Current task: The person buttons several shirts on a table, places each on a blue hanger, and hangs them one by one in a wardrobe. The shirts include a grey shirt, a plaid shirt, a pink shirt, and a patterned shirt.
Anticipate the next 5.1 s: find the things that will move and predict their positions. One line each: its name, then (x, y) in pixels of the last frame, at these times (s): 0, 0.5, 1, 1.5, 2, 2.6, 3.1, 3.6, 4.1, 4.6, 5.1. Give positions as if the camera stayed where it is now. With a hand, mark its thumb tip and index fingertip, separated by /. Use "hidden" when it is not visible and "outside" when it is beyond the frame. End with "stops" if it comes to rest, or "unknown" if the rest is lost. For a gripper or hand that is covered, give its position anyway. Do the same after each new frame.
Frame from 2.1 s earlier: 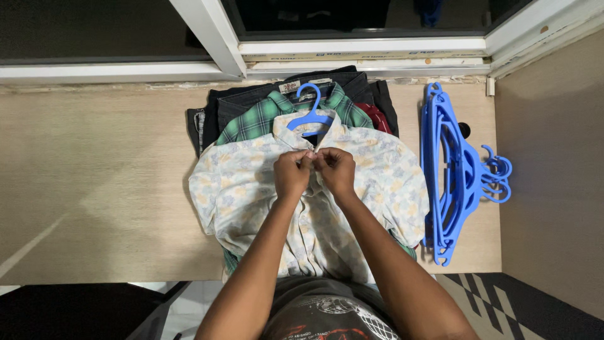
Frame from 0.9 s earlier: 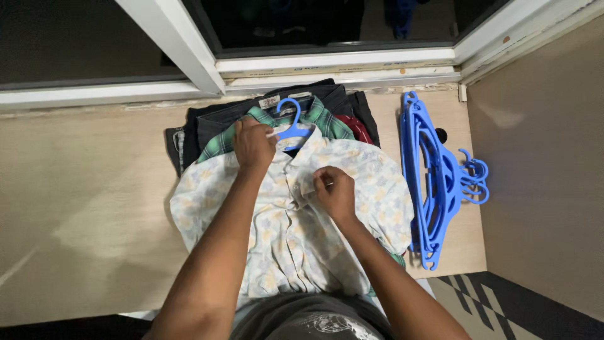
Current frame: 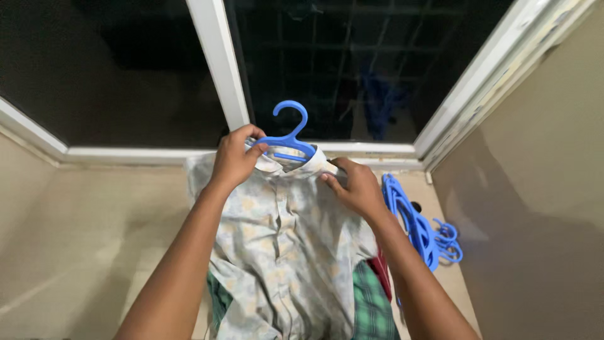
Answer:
pale floral patterned shirt: (283, 246) (305, 317) outside hidden hidden hidden hidden hidden hidden hidden hidden
blue plastic hanger: (287, 142) (316, 38) outside hidden hidden hidden hidden hidden hidden hidden hidden
left hand: (267, 145)/(262, 138) (249, 41)/(218, 25) (407, 160)/(409, 125) unknown
right hand: (323, 178)/(333, 165) (465, 161)/(470, 141) outside unknown

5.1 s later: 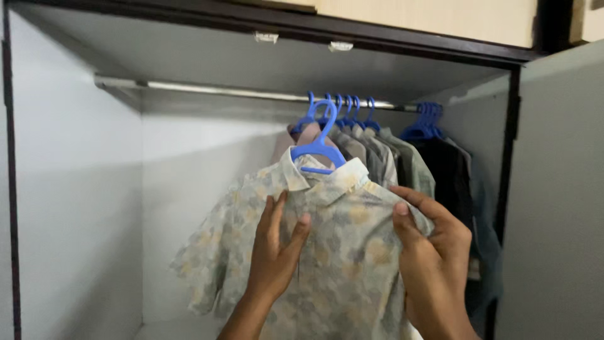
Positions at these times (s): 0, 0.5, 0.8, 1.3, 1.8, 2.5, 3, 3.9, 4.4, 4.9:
pale floral patterned shirt: (321, 255) (294, 214) (283, 206) (281, 221) (283, 220) (264, 252) (264, 252) (264, 252) (264, 252) hidden
blue plastic hanger: (318, 149) (302, 113) (297, 114) (288, 125) (273, 124) (273, 124) hidden hidden hidden hidden
left hand: (306, 220)/(283, 194) (289, 165)/(271, 147) (283, 146)/(273, 139) (279, 146)/(280, 154) (301, 144)/(286, 131) (283, 198)/(274, 179) (300, 309)/(290, 286) outside unknown
right hand: (398, 199)/(388, 196) (338, 138)/(335, 133) (320, 130)/(322, 124) (304, 137)/(304, 129) (307, 144)/(301, 138) (315, 191)/(320, 177) (341, 324)/(342, 305) outside unknown

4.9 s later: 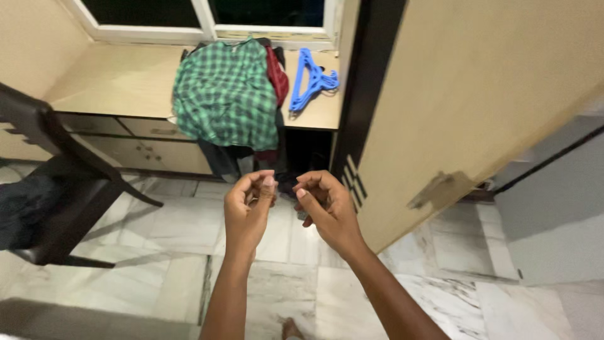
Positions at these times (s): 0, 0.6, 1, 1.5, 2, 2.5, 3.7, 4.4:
green plaid shirt: (226, 93) (226, 93) (226, 93) (226, 93) (226, 93) (226, 93) (288, 71) (289, 76)
left hand: (273, 175)/(275, 171) (208, 135)/(212, 134) (217, 91)/(219, 92) (224, 47)/(226, 49) (252, 49)/(252, 50) (280, 49)/(279, 49) (287, 54)/(287, 57) (288, 59)/(290, 61)
right hand: (301, 190)/(298, 182) (256, 134)/(256, 129) (251, 97)/(251, 93) (248, 62)/(250, 60) (269, 57)/(270, 56) (285, 52)/(286, 47) (291, 51)/(292, 54) (292, 55)/(293, 59)

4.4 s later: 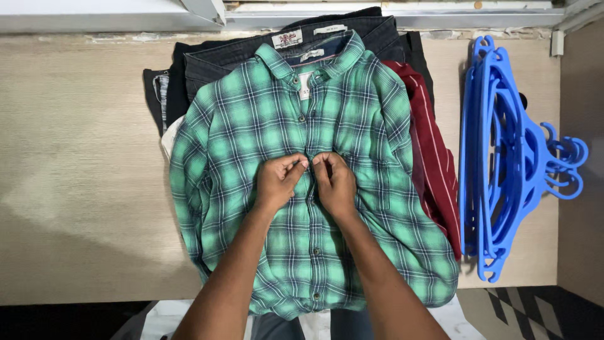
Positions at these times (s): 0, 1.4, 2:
blue plastic hanger: (510, 159) (491, 168) (486, 136)
left hand: (307, 163)/(309, 161) (274, 151)/(284, 160) (273, 157)/(284, 164)
right hand: (317, 160)/(318, 160) (457, 160)/(467, 159) (474, 156)/(486, 148)

